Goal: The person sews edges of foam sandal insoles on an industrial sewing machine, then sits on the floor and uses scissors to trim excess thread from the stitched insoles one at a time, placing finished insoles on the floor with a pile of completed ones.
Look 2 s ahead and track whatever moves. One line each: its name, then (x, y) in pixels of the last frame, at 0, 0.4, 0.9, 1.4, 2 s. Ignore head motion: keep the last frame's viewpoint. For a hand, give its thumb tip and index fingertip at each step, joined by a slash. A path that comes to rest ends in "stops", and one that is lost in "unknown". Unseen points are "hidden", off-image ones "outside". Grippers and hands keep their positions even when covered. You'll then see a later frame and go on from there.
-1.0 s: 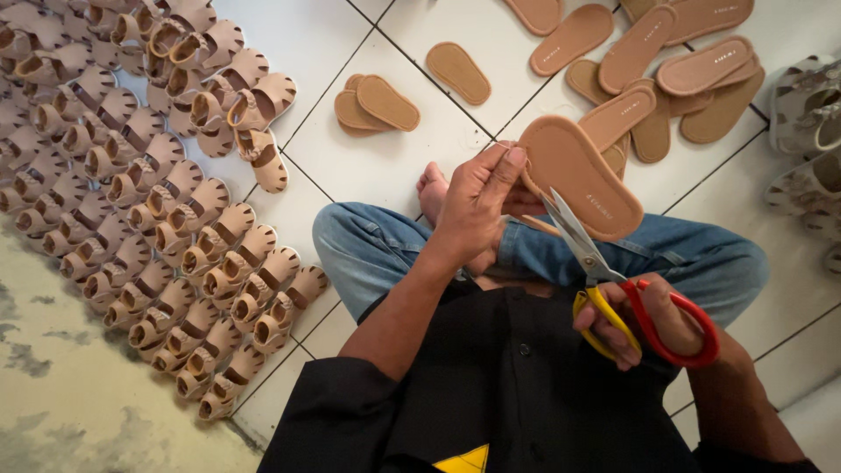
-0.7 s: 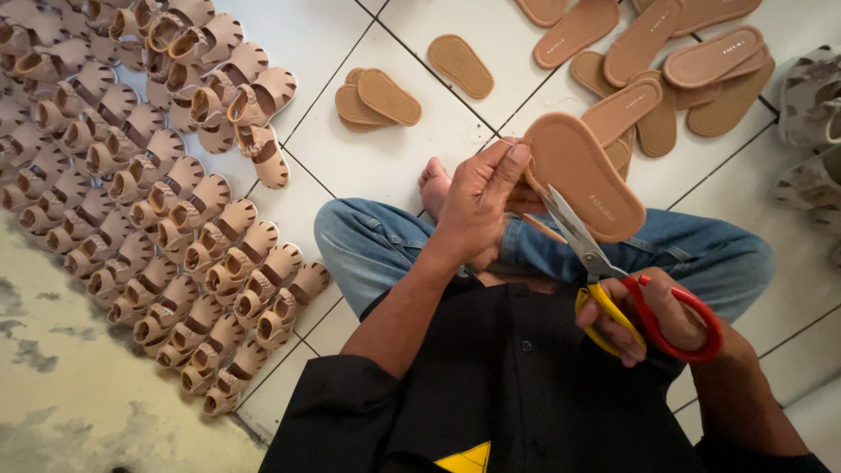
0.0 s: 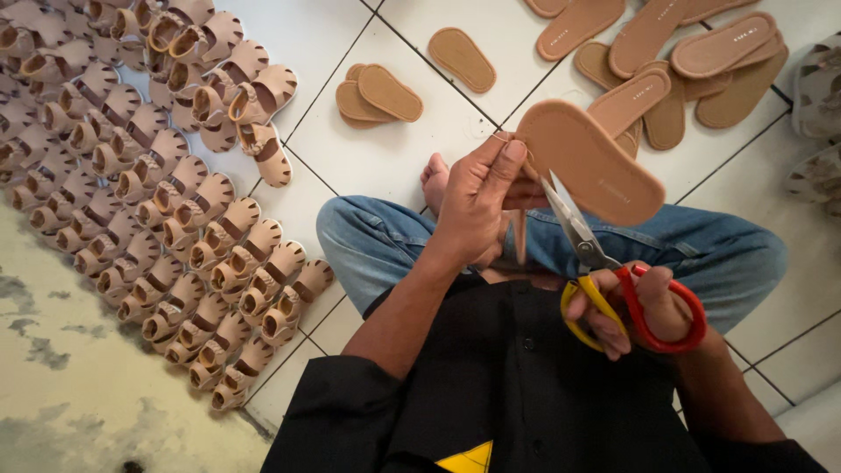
tan foam insole: (589, 162) (592, 153) (593, 150) (586, 152) (620, 134)
scissors with red and yellow handles: (601, 263) (601, 256) (591, 249) (690, 190) (729, 137)
left hand: (515, 148)/(539, 154) (514, 146)/(540, 145) (524, 143)/(541, 148) (507, 153)/(527, 144) (562, 179)/(560, 174)
right hand: (669, 273)/(576, 318) (674, 259)/(582, 316) (653, 248)/(570, 302) (639, 219)/(643, 213) (667, 172)/(641, 178)

